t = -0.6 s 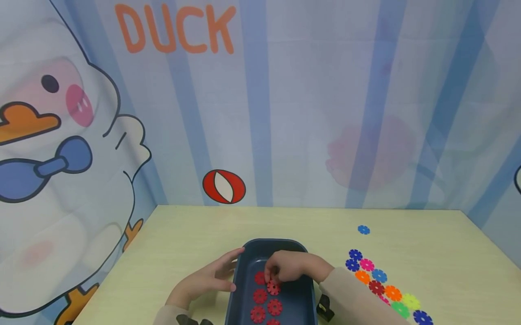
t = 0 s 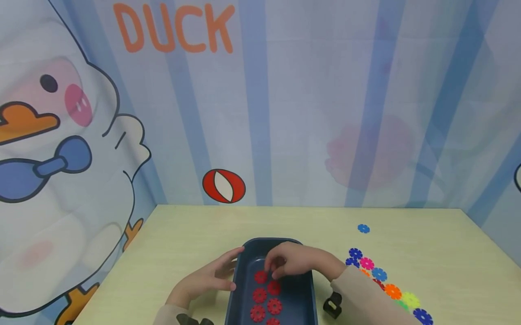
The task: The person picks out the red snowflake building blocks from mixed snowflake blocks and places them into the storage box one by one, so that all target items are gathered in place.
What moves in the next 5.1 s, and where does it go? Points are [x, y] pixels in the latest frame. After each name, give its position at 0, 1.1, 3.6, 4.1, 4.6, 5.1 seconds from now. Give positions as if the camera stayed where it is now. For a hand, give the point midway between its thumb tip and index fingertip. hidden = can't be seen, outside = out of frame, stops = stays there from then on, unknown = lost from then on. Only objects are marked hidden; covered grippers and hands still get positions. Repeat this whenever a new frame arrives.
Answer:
red snowflake block: hidden hidden hidden [393, 315] [352, 291] [313, 269]
right hand: [269, 265] [350, 267] unknown

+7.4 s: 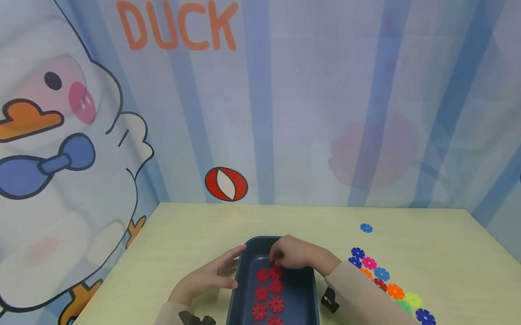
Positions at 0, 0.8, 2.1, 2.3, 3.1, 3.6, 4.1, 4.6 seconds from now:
right hand: [272, 254] [314, 242] [365, 274] [367, 276] [369, 276] [369, 276] [370, 276] [369, 272]

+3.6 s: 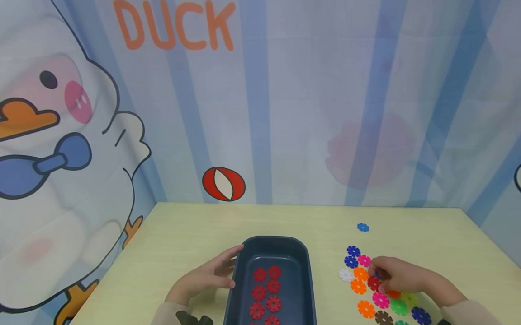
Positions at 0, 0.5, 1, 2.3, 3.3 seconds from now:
dark red snowflake block: [374, 283] [375, 282] [375, 283] [297, 305] [283, 318]
right hand: [365, 275] [366, 275] [366, 271] [292, 289] [283, 307]

